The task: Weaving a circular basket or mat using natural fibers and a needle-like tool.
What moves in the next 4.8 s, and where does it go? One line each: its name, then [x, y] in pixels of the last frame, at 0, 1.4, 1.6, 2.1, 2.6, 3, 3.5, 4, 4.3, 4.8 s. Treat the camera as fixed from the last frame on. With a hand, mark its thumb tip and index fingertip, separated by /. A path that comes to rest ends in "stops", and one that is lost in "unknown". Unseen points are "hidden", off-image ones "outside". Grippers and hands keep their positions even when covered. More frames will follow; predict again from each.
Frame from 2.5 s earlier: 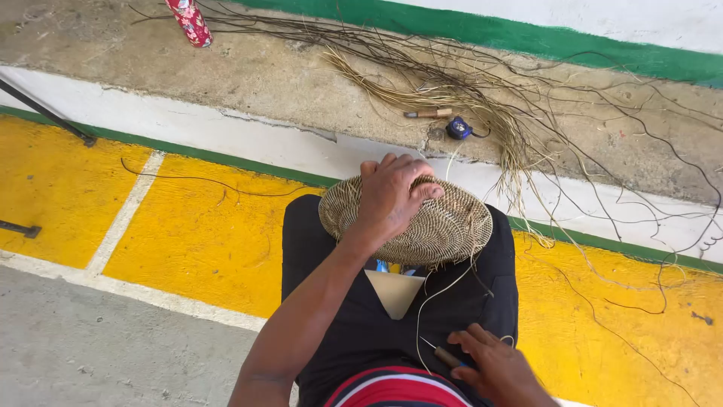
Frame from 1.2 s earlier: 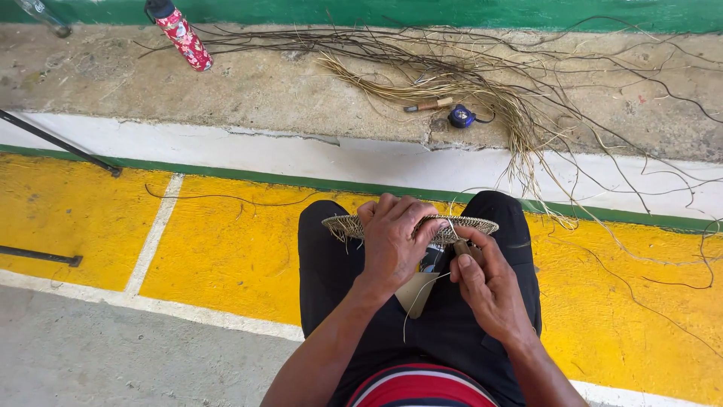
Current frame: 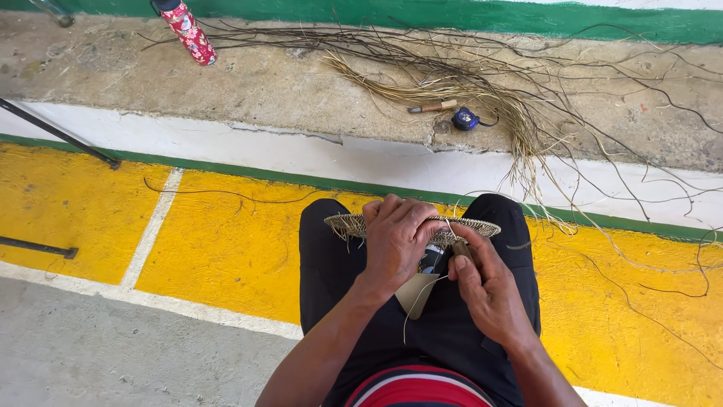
round woven basket: [411, 226] [410, 230] [410, 229] [412, 231] [415, 224] [427, 246] [426, 245] [427, 245] [423, 244] [421, 247]
awl with blue and wood handle: [463, 253] [458, 257] [457, 256] [459, 256] [455, 328] [456, 363] stops
pale weaving fiber strand: [456, 203] [459, 209] [459, 210] [445, 229] [470, 180] [491, 176] [496, 140] [520, 202] [493, 196] [489, 201]
left hand: [445, 225]/[437, 213] [440, 228]/[432, 217] [442, 228]/[434, 217] [443, 230]/[436, 222] [442, 210]/[436, 200] [466, 198]/[466, 192] [477, 208]/[466, 201] [474, 204]/[485, 191] [471, 209]/[485, 190] [471, 212]/[484, 193]
right hand: [460, 259]/[456, 227] [459, 263]/[454, 230] [455, 263]/[452, 232] [457, 265]/[452, 233] [450, 339]/[443, 303] [552, 287]/[537, 283] [489, 164]/[493, 188] [599, 210]/[598, 199] [499, 216]/[510, 210] [485, 217]/[494, 209]

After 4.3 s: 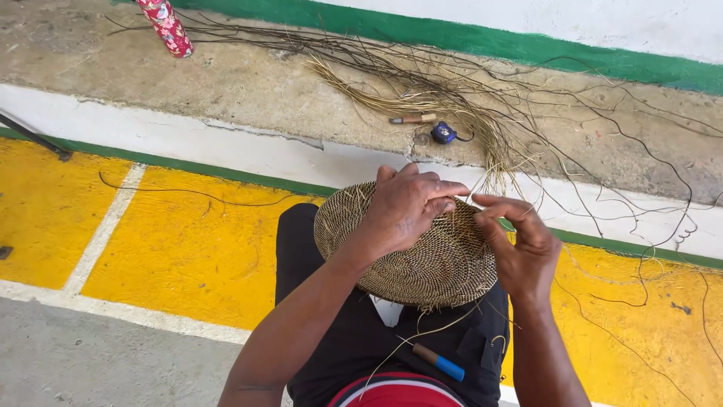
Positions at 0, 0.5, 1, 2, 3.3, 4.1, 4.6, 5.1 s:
pale weaving fiber strand: [474, 198] [470, 203] [469, 204] [469, 174] [501, 188] [460, 199] [497, 204] [460, 152]
left hand: [453, 210]/[466, 192] [454, 212]/[466, 194] [453, 212]/[466, 194] [441, 235]/[474, 217] [449, 215]/[457, 190] [446, 215]/[454, 188] [444, 224]/[462, 188] [444, 223]/[459, 200]
right hand: [480, 217]/[490, 211] [466, 218]/[475, 210] [464, 219]/[473, 212] [486, 140]/[466, 167] [490, 204]/[500, 189] [462, 213]/[469, 205] [461, 198]/[450, 193] [474, 109]/[468, 117]

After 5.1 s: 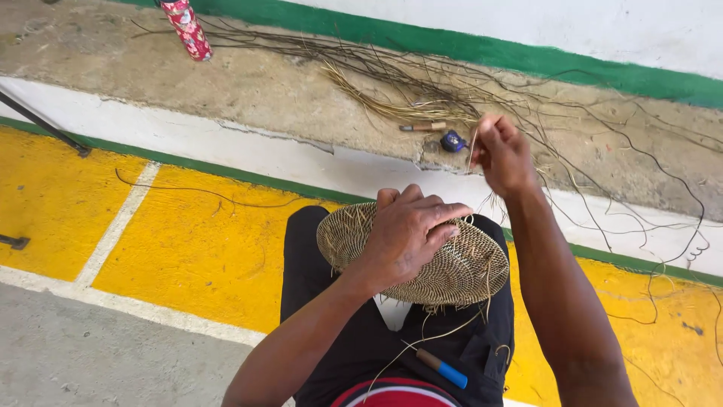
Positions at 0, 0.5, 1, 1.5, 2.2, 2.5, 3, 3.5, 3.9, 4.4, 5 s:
pale weaving fiber strand: [471, 164] [454, 184] [495, 191] [465, 197] [464, 197] [462, 197] [500, 209] [495, 219] [480, 221] [473, 223] [451, 206]
left hand: [455, 232]/[470, 210] [455, 229]/[465, 215] [453, 220]/[453, 201] [458, 224]/[459, 204] [458, 224]/[457, 202] [459, 225]/[457, 202] [452, 224]/[460, 193] [444, 225]/[459, 202] [439, 225]/[458, 205] [436, 229]/[460, 207] [439, 226]/[454, 219]
right hand: [486, 123]/[480, 130] [447, 159]/[457, 178] [565, 149]/[553, 157] [473, 215]/[482, 202] [471, 215]/[479, 207] [469, 213]/[476, 204] [459, 217]/[464, 209] [466, 225]/[464, 213] [446, 200]/[440, 196] [447, 214]/[442, 210] [429, 165]/[454, 185]

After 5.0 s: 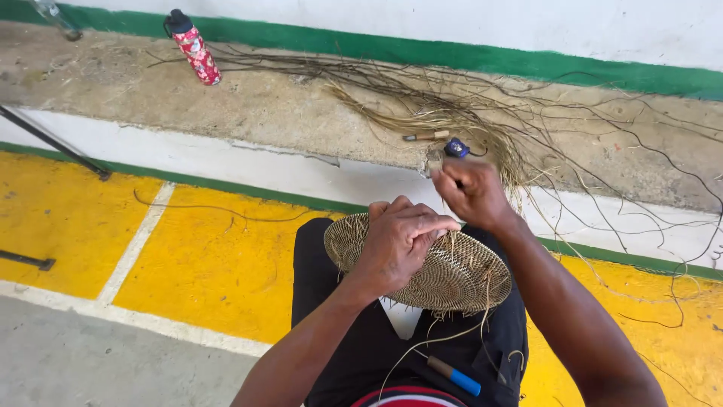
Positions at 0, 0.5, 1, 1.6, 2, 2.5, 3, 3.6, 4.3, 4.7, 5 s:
round woven basket: [417, 261] [409, 258] [406, 230] [414, 244] [414, 243] [414, 245] [411, 245] [413, 242] [414, 242] stops
awl with blue and wood handle: [451, 373] [451, 373] [443, 371] [465, 268] [461, 266] [460, 266] [456, 266] [461, 256] stops
pale weaving fiber strand: [458, 215] [427, 172] [438, 190] [435, 205] [435, 205] [434, 207] [433, 207] [437, 206] [434, 207] [434, 208] [430, 214]
left hand: [444, 236]/[457, 228] [426, 217]/[427, 185] [435, 214]/[430, 205] [440, 239]/[429, 224] [438, 239]/[432, 225] [437, 241]/[435, 233] [437, 242]/[433, 235] [437, 241]/[432, 223] [435, 238]/[430, 225] [437, 240]/[432, 229] [432, 243]/[433, 240]
right hand: [433, 176]/[459, 194] [445, 150]/[451, 167] [439, 385]/[436, 354] [458, 274]/[454, 243] [453, 272]/[447, 245] [454, 272]/[449, 246] [453, 268]/[445, 250] [450, 265]/[448, 239] [446, 270]/[446, 239] [446, 271]/[445, 243] [447, 271]/[445, 247]

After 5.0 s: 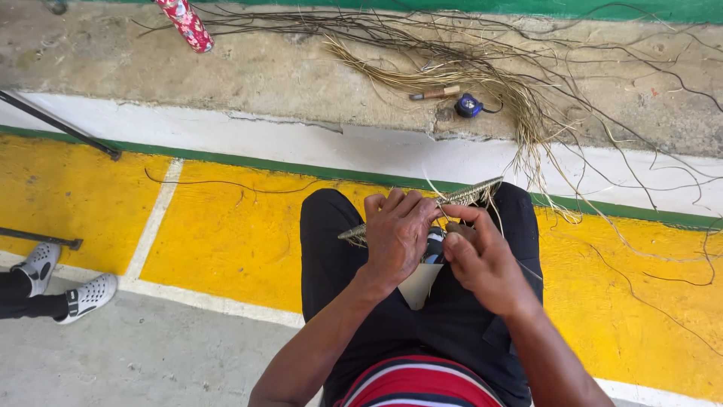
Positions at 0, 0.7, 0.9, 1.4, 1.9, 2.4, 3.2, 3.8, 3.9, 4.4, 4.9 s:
round woven basket: [420, 209] [418, 213] [419, 212] [421, 212] [422, 212] [424, 213] [427, 214] [428, 214] [427, 212] [410, 209] [412, 228]
awl with blue and wood handle: [461, 233] [463, 237] [464, 234] [460, 239] [460, 240] [467, 253] [459, 244] [462, 235] [462, 233] [571, 199] [510, 179]
pale weaving fiber strand: [430, 182] [442, 176] [443, 179] [444, 180] [443, 177] [445, 179] [442, 177] [444, 177] [446, 175] [453, 146] [501, 139]
left hand: [434, 214]/[435, 211] [438, 211]/[433, 194] [434, 210]/[432, 193] [439, 210]/[434, 197] [434, 213]/[435, 203] [434, 215]/[438, 205] [437, 218]/[435, 210] [439, 218]/[438, 213] [442, 218]/[439, 208] [437, 177]/[433, 165] [453, 189]/[459, 176]
right hand: [454, 242]/[451, 216] [464, 242]/[458, 207] [457, 240]/[451, 209] [453, 245]/[449, 212] [453, 246]/[450, 214] [462, 236]/[451, 217] [448, 249]/[448, 217] [454, 239]/[448, 220] [451, 240]/[450, 218] [540, 185]/[546, 179] [484, 158]/[481, 167]

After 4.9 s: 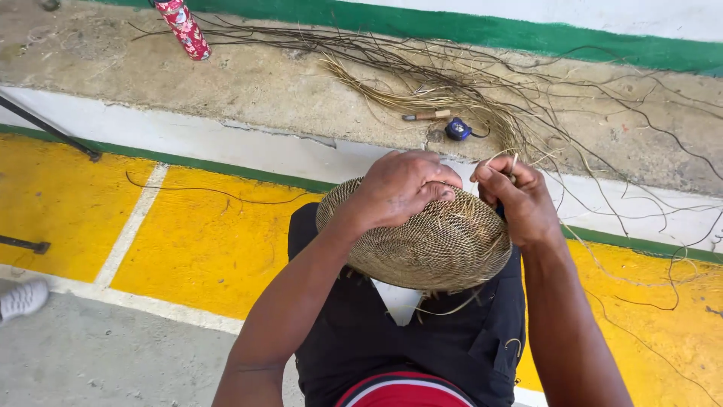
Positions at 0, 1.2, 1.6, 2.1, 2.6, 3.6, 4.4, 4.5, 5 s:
awl with blue and wood handle: [505, 192] [521, 230] [508, 218] [510, 212] [503, 176] [530, 171] [525, 223] stops
pale weaving fiber strand: [498, 156] [491, 189] [510, 184] [508, 234] [472, 192] [493, 164] [471, 196] stops
left hand: [455, 197]/[459, 186] [452, 197]/[474, 195] [452, 200]/[477, 191] [451, 220]/[488, 197] [461, 218]/[457, 215] [451, 197]/[464, 171] [453, 197]/[466, 190] stops
right hand: [482, 172]/[478, 180] [487, 211]/[496, 208] [471, 212]/[477, 203] [477, 223]/[462, 208] [479, 154]/[477, 160] [534, 115]/[524, 121] [489, 206]/[498, 199] stops

